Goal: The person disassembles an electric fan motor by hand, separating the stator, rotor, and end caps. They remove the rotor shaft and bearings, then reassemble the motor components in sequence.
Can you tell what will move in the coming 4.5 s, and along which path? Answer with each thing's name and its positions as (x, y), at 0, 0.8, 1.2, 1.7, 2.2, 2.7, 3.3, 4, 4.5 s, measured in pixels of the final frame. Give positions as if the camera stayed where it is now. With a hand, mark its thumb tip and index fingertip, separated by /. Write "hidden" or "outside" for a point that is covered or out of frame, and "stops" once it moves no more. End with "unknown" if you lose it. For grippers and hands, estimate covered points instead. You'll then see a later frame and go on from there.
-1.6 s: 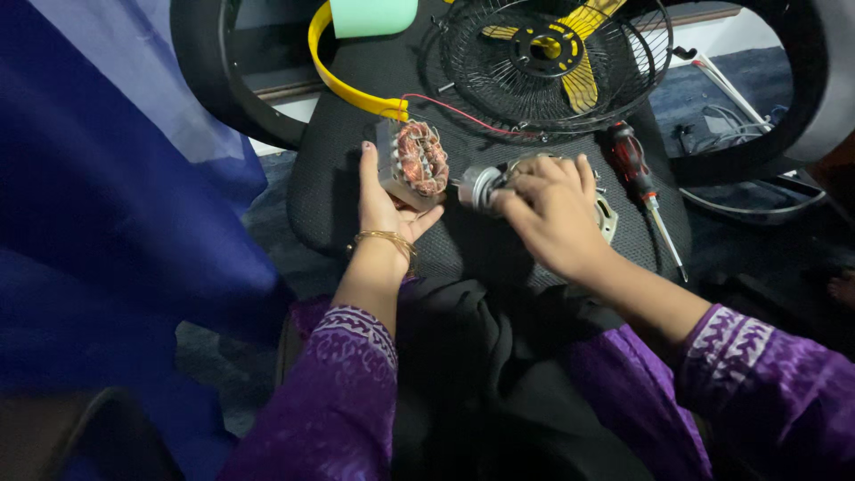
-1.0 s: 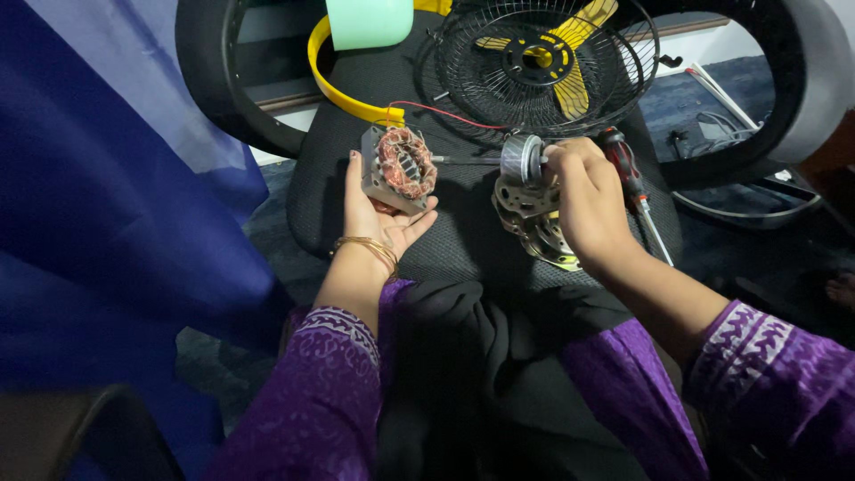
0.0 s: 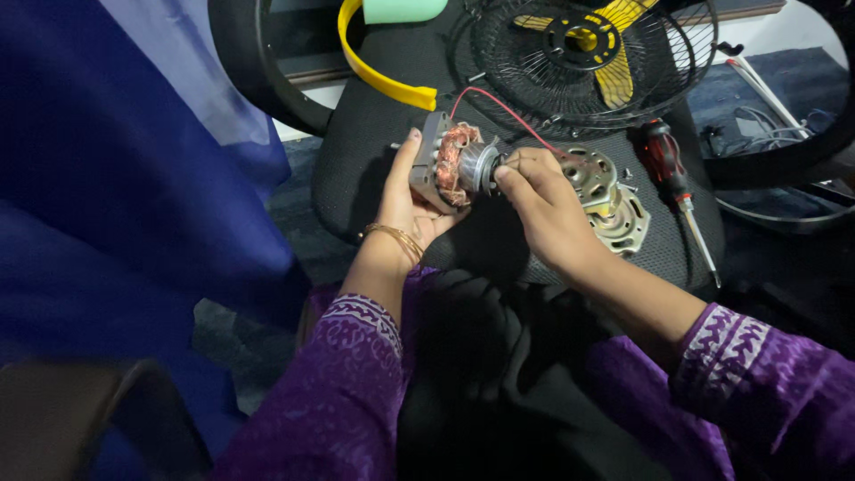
motor stator with copper windings: (445, 163) (447, 169) (451, 171) (445, 169) (453, 170) (453, 170) (457, 170) (455, 165) (468, 158)
metal rotor with shaft: (477, 166) (470, 178) (470, 180) (465, 177) (474, 177) (472, 181) (478, 178) (476, 173) (417, 158)
left hand: (408, 134)/(450, 147) (413, 137)/(456, 148) (416, 139)/(451, 148) (405, 138)/(450, 151) (418, 142)/(449, 152) (416, 135)/(457, 149) (425, 141)/(451, 153) (420, 135)/(459, 149) (443, 137)/(459, 160)
right hand: (500, 176)/(500, 187) (480, 189)/(488, 174) (480, 185)/(500, 193) (479, 178)/(494, 195) (486, 166)/(486, 206) (478, 176)/(495, 179) (488, 179)/(497, 191) (492, 169)/(499, 181) (502, 176)/(502, 192)

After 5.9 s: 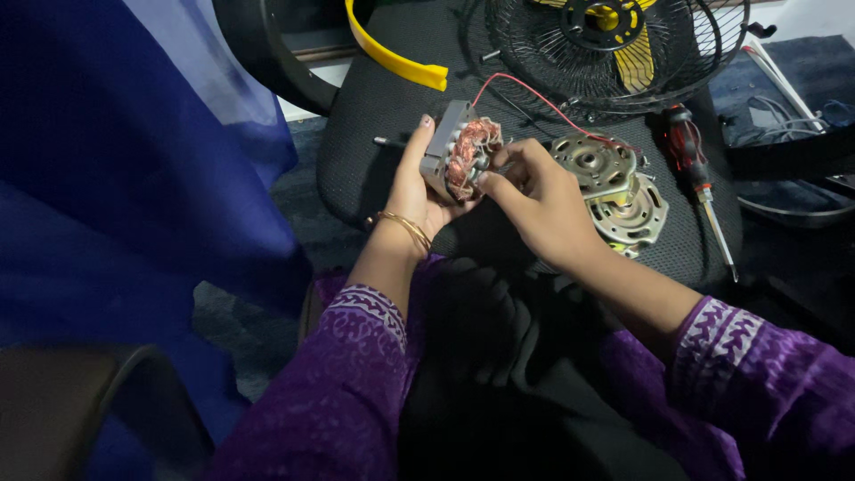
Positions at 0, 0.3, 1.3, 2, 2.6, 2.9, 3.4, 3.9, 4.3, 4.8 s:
motor stator with copper windings: (460, 152) (462, 152) (468, 110) (495, 110) (465, 116) (469, 134) (435, 114) (452, 111) (463, 120) (456, 114)
metal rotor with shaft: (481, 166) (481, 162) (480, 113) (518, 123) (394, 98) (431, 104) (471, 116) (375, 107) (390, 97) (376, 100)
left hand: (420, 120)/(466, 131) (425, 121)/(463, 133) (409, 88)/(471, 84) (445, 78)/(499, 88) (436, 82)/(455, 95) (482, 122)/(450, 108) (384, 89)/(425, 93) (412, 79)/(456, 85) (435, 88)/(437, 82) (415, 81)/(438, 90)
right hand: (488, 182)/(501, 171) (483, 170)/(494, 169) (547, 118)/(539, 120) (523, 133)/(509, 145) (523, 149)/(514, 145) (518, 159)/(508, 157) (516, 168)/(513, 157) (510, 182)/(509, 172) (512, 185)/(508, 175) (512, 176)/(508, 169)

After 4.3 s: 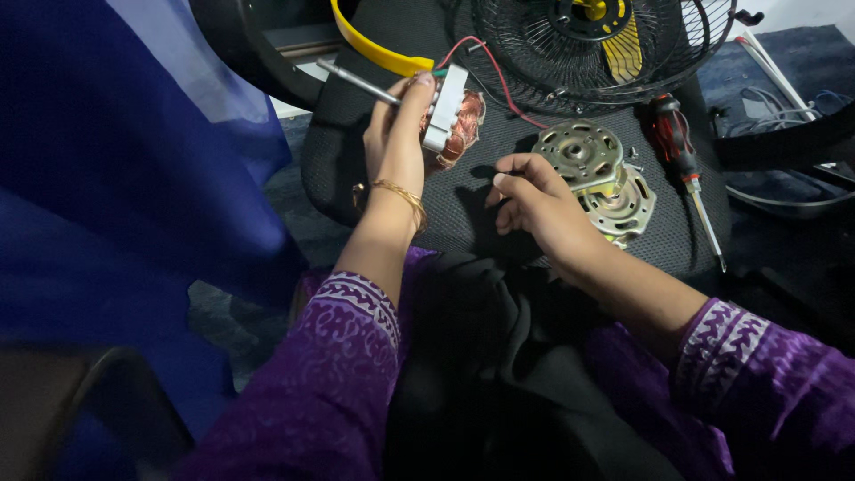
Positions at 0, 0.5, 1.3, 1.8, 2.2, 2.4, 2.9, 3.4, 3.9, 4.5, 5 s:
motor stator with copper windings: (450, 114) (442, 107) (478, 115) (470, 122) (463, 120) (465, 114) (467, 113) (473, 102) (467, 100) (466, 121) (459, 115)
metal rotor with shaft: (374, 90) (359, 92) (399, 104) (403, 127) (388, 127) (386, 121) (386, 118) (397, 117) (393, 121) (394, 125) (386, 121)
slotted metal motor end cap: (580, 155) (580, 155) (580, 155) (580, 155) (580, 155) (580, 155) (580, 155) (586, 137) (604, 131) (549, 124) (509, 131)
left hand: (420, 79)/(423, 73) (400, 73)/(425, 81) (454, 79)/(487, 106) (448, 98)/(433, 142) (483, 152)/(443, 147) (494, 153)/(439, 129) (500, 152)/(430, 93) (505, 127)/(430, 56) (497, 114)/(411, 57) (499, 152)/(422, 81) (460, 131)/(424, 90)
right hand: (501, 180)/(498, 170) (501, 171)/(497, 164) (484, 180)/(485, 135) (491, 181)/(493, 136) (470, 196)/(492, 135) (475, 192)/(493, 133) (561, 148)/(606, 88) (541, 183)/(593, 107) (546, 174)/(614, 112) (546, 143)/(567, 116) (508, 153)/(551, 112)

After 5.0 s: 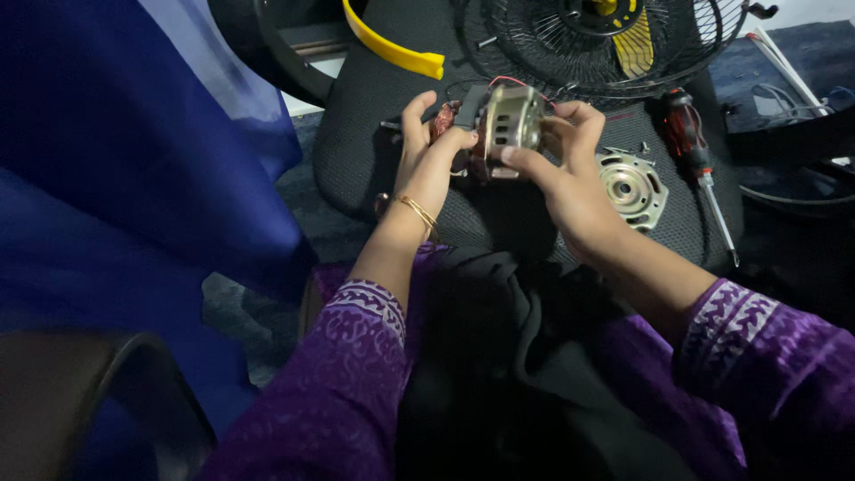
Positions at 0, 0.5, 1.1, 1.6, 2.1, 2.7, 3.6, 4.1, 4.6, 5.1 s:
slotted metal motor end cap: (512, 131) (488, 136) (488, 132) (489, 130) (494, 129) (494, 127) (494, 131) (495, 130) (501, 138) (495, 142)
left hand: (465, 133)/(429, 94) (459, 143)/(424, 87) (520, 167)/(436, 101) (520, 169)/(436, 107) (510, 160)/(436, 113) (519, 162)/(437, 109) (518, 167)/(436, 110) (520, 163)/(433, 107) (484, 133)/(442, 112) (468, 141)/(439, 113)
right hand: (513, 153)/(555, 111) (491, 188)/(533, 99) (486, 188)/(530, 100) (480, 189)/(514, 105) (483, 186)/(518, 109) (483, 186)/(531, 99) (485, 188)/(521, 106) (481, 187)/(516, 101) (488, 195)/(525, 108) (482, 198)/(523, 112)

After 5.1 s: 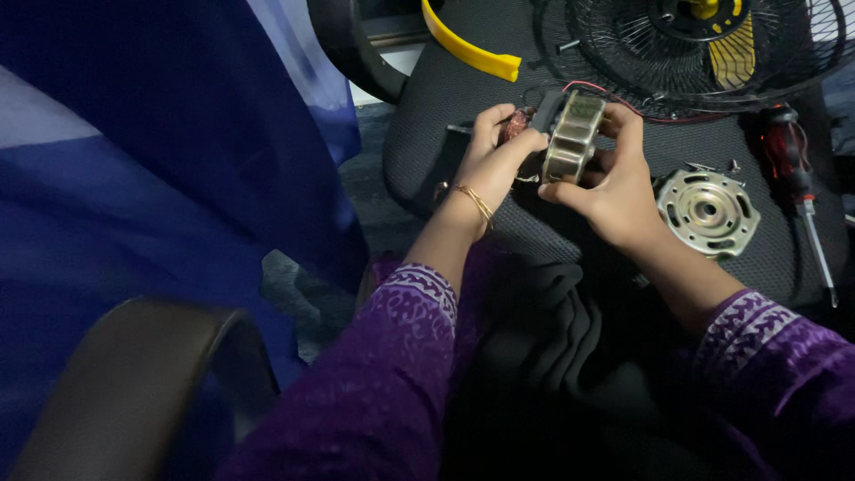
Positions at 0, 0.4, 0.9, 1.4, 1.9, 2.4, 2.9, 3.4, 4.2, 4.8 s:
motor stator with copper windings: (533, 120) (535, 119) (522, 122) (514, 123) (515, 119) (513, 122) (505, 120) (510, 123) (521, 126) (530, 132)
slotted metal motor end cap: (573, 138) (576, 139) (562, 144) (550, 144) (554, 125) (549, 129) (544, 128) (545, 130) (560, 129) (569, 138)
left hand: (541, 135)/(512, 105) (535, 136)/(516, 104) (514, 136)/(499, 100) (510, 142)/(497, 103) (573, 162)/(497, 93) (560, 168)/(498, 104) (558, 164)/(493, 96) (561, 169)/(494, 100) (561, 161)/(503, 108) (561, 160)/(516, 103)
right hand: (547, 194)/(601, 110) (547, 193)/(601, 113) (534, 199)/(593, 105) (527, 199)/(575, 99) (534, 182)/(585, 92) (531, 184)/(581, 99) (525, 183)/(583, 88) (525, 186)/(585, 90) (530, 192)/(589, 104) (546, 189)/(591, 108)

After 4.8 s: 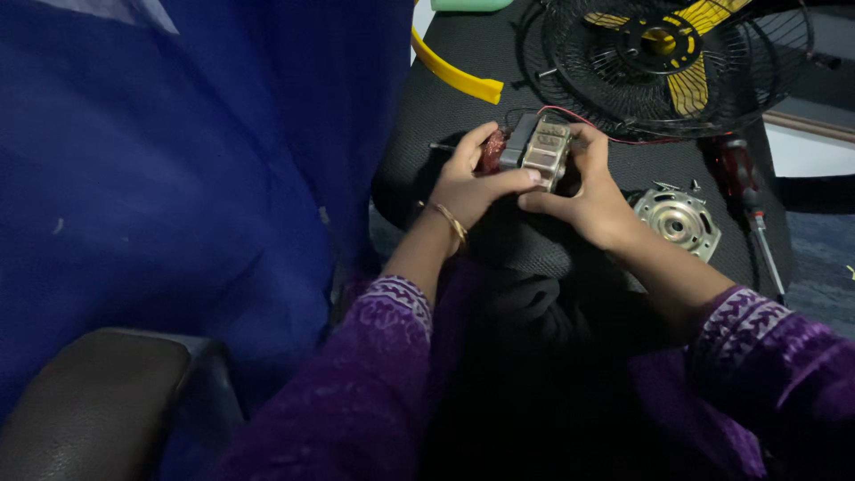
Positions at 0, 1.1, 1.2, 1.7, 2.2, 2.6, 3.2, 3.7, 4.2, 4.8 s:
motor stator with copper windings: (508, 148) (504, 149) (501, 155) (504, 159) (503, 172) (511, 159) (510, 144) (538, 141) (491, 127) (486, 130)
metal rotor with shaft: (444, 147) (439, 159) (439, 160) (444, 162) (442, 166) (447, 157) (447, 143) (489, 82) (424, 102) (410, 113)
slotted metal motor end cap: (546, 155) (541, 159) (541, 155) (544, 157) (538, 154) (546, 154) (539, 153) (539, 175) (524, 153) (520, 158)
left hand: (537, 175)/(495, 122) (515, 164)/(480, 134) (534, 176)/(486, 134) (556, 195)/(483, 135) (542, 222)/(501, 134) (558, 216)/(492, 127) (558, 184)/(499, 107) (524, 192)/(540, 91) (511, 151)/(475, 97) (498, 158)/(469, 108)
right hand: (525, 204)/(566, 127) (527, 206)/(554, 132) (528, 208)/(555, 132) (527, 198)/(557, 125) (528, 172)/(556, 136) (538, 171)/(566, 121) (559, 145)/(538, 135) (562, 163)/(553, 131) (500, 196)/(543, 121) (503, 201)/(543, 119)

